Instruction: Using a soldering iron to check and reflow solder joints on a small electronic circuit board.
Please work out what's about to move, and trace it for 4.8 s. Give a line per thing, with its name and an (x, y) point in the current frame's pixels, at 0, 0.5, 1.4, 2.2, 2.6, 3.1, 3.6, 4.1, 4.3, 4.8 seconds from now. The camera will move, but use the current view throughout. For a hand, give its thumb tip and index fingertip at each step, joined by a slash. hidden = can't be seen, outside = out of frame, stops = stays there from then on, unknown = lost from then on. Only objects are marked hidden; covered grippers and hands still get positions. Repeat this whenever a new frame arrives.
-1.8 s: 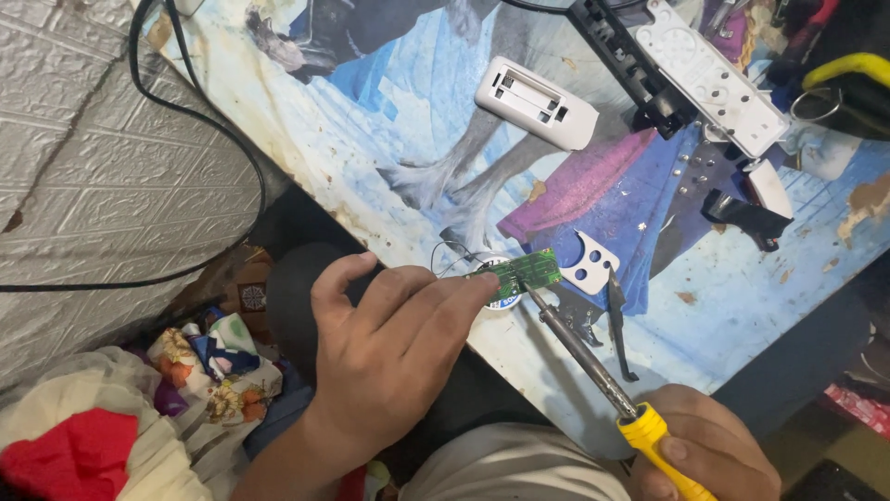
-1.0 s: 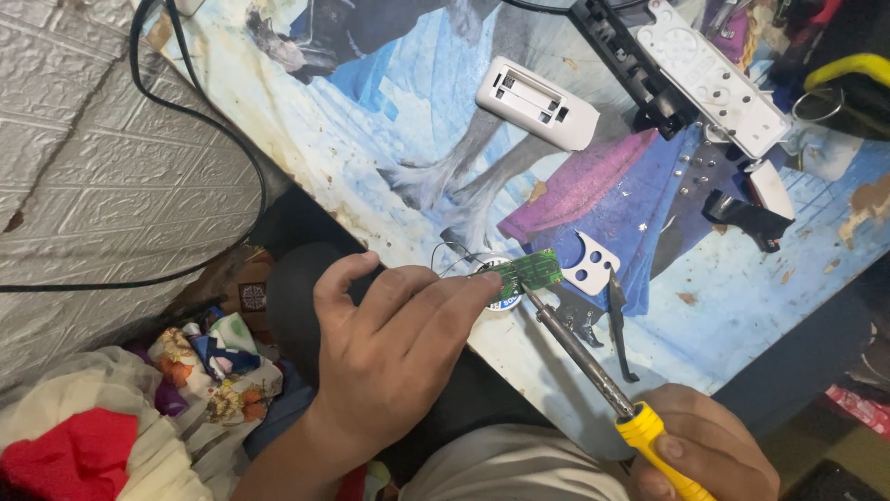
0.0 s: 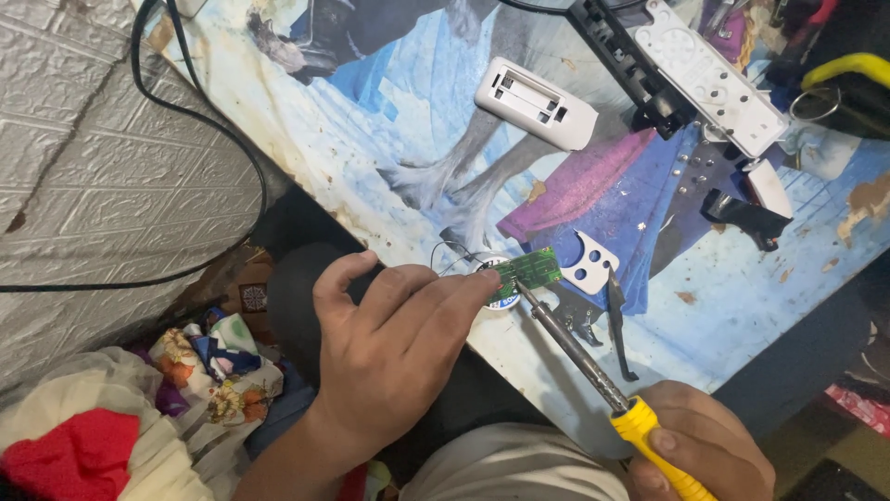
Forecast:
yellow-handled soldering iron: (636, 422) (636, 423) (637, 422) (635, 422) (639, 423) (647, 423) (654, 426) (664, 400) (573, 397) (311, 233)
left hand: (482, 288)/(495, 280) (484, 285)/(493, 281) (482, 285)/(495, 280) (477, 288)/(497, 280) (476, 285)/(497, 280) (479, 283)/(496, 280) (484, 294)/(499, 283) (533, 449)/(515, 398) outside/(553, 408) (341, 293)/(319, 245)
right hand: (643, 433)/(654, 429) (641, 433)/(653, 427) (641, 434)/(654, 427) (640, 433)/(653, 426) (644, 434)/(658, 431) (658, 448)/(672, 426) (669, 460)/(679, 433) (640, 429)/(668, 417) (563, 428)/(557, 413) (583, 365)/(594, 336)

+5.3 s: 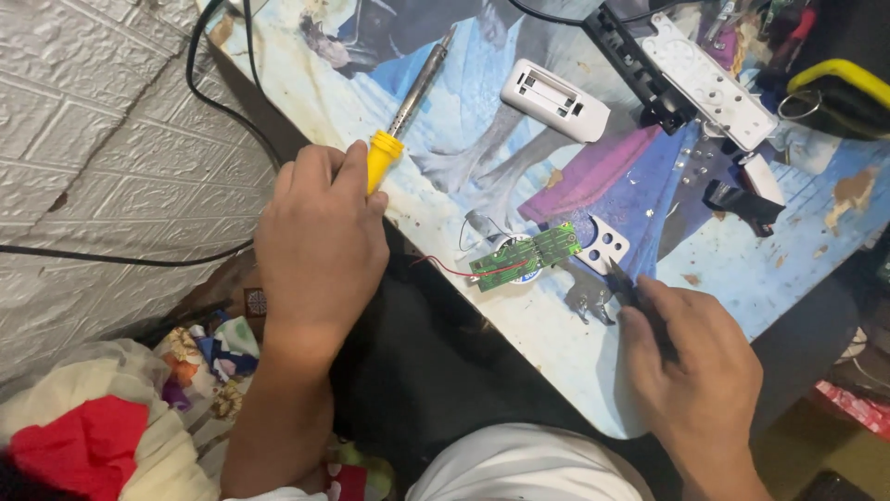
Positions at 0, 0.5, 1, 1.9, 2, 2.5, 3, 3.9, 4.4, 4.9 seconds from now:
black-handled craft knife: (642, 306) (637, 306) (598, 289) (602, 284) (598, 296) (568, 301) (570, 305) (567, 305) (561, 308) (571, 310)
left hand: (380, 200)/(361, 147) (406, 208)/(369, 144) (522, 270)/(515, 255) (525, 263)/(518, 265) stops
right hand: (634, 312)/(643, 283) (642, 320)/(629, 289) (593, 308)/(599, 286) (608, 322)/(596, 291) (585, 313)/(590, 281) (556, 313)/(555, 287) (553, 309)/(551, 286) (550, 310)/(548, 286) stops

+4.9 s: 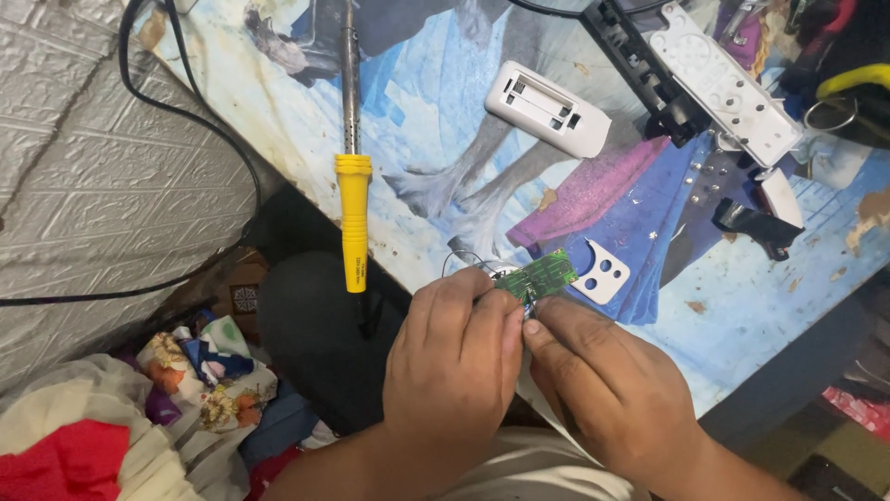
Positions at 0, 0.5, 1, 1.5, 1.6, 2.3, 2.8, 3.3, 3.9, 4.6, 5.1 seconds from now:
black-handled craft knife: (562, 370) (573, 370) (584, 370) (577, 374) (575, 376) hidden hidden (597, 395) (584, 389) (637, 337) (617, 333)
left hand: (511, 309)/(506, 306) (513, 315)/(506, 306) (515, 317)/(508, 309) (516, 312)/(505, 304) (515, 310)/(504, 303) (510, 309)/(504, 300) (513, 312)/(504, 301) (513, 313)/(504, 301) (511, 308)/(504, 301) (491, 341)/(485, 322) (474, 413)/(483, 401)
right hand: (539, 357)/(533, 324) (545, 358)/(532, 325) (563, 348)/(562, 325) (554, 344)/(551, 326) (551, 350)/(547, 329) (542, 352)/(539, 337) (551, 356)/(532, 331) (567, 370)/(558, 344) (552, 364)/(544, 339) (643, 341)/(623, 305) (614, 400)/(604, 366)

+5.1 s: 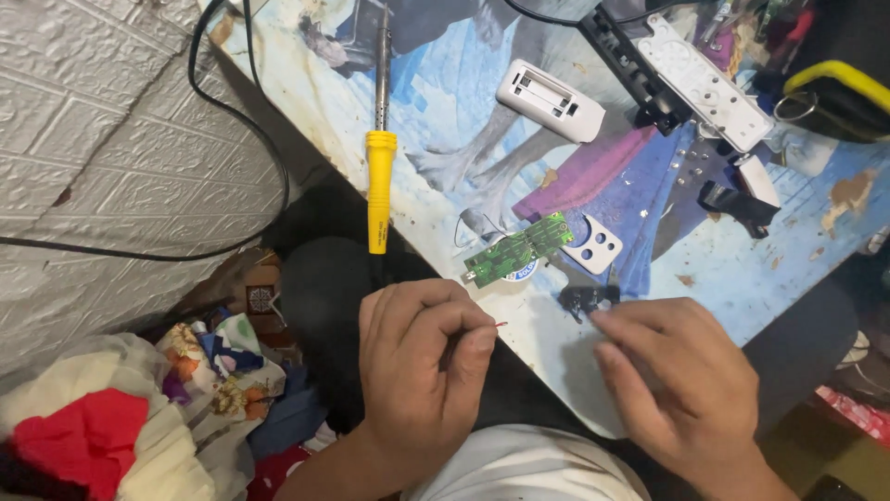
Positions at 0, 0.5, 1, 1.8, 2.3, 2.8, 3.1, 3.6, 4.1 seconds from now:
thin red wire: (495, 326) (520, 424) (504, 455) (513, 428) outside outside outside outside hidden
left hand: (480, 330)/(488, 334) (511, 428)/(517, 419) (512, 433)/(511, 412) (502, 442)/(506, 417) (519, 450)/(522, 426) (515, 450)/(514, 429) (519, 446)/(514, 413) (525, 442)/(534, 422) (556, 458)/(571, 442)
right hand: (607, 348)/(597, 318) (525, 414)/(526, 417) (595, 415)/(576, 393) (566, 419)/(583, 375) (565, 413)/(596, 373) (563, 415)/(607, 355) (563, 419)/(609, 362) (581, 421)/(609, 383) (584, 431)/(624, 411)

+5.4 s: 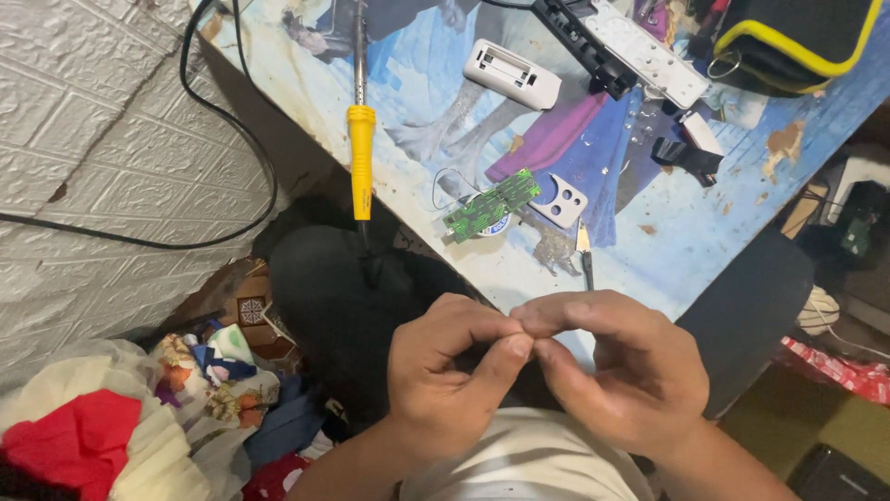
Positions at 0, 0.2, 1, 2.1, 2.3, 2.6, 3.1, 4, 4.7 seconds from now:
yellow-handled soldering iron: (362, 120) (362, 120) (362, 120) (362, 120) (362, 120) (362, 120) (362, 120) (364, 119) (492, 74)
left hand: (524, 339)/(525, 341) (528, 341)/(527, 349) (529, 342)/(532, 341) (488, 344)/(493, 341) (486, 345)/(492, 341) (417, 325)/(422, 331) (323, 233)/(332, 229) (323, 241)/(324, 230) (361, 272)/(381, 266)
right hand: (551, 352)/(577, 305) (550, 348)/(560, 327) (548, 339)/(548, 298) (517, 347)/(506, 312) (511, 343)/(499, 319) (527, 308)/(519, 286) (602, 151)/(608, 143) (421, 124)/(354, 129) (457, 160)/(487, 96)

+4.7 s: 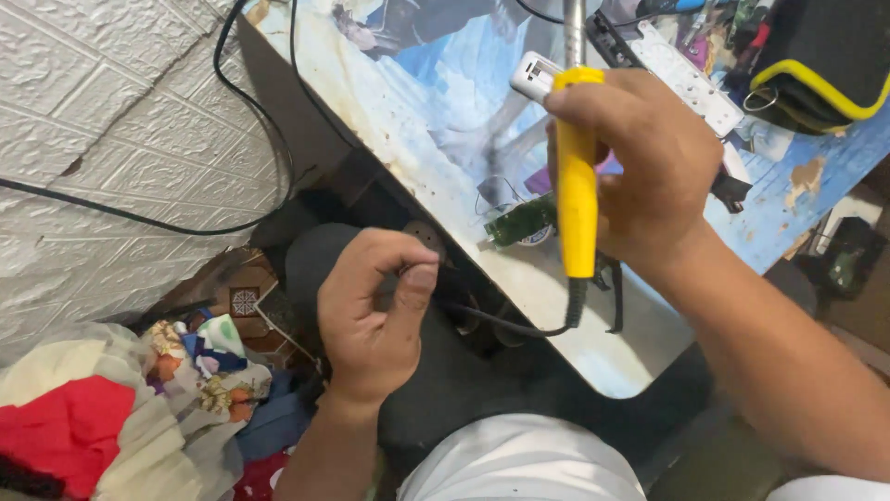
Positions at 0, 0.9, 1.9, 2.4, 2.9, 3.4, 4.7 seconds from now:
yellow-handled soldering iron: (577, 86) (672, 231) (714, 191) (664, 148) (655, 146) stops
thin red wire: hidden hidden (487, 119) (438, 125) stops
silver solder wire strand: (483, 181) (483, 181) (489, 180) (501, 143) stops
left hand: (424, 273)/(434, 267) (486, 124)/(492, 124) (500, 163)/(498, 171) (489, 141)/(491, 143) (492, 135)/(496, 138) stops
right hand: (521, 167)/(564, 107) (638, 277)/(646, 253) (733, 214)/(737, 194) (700, 145)/(690, 144) (687, 143)/(677, 141) stops

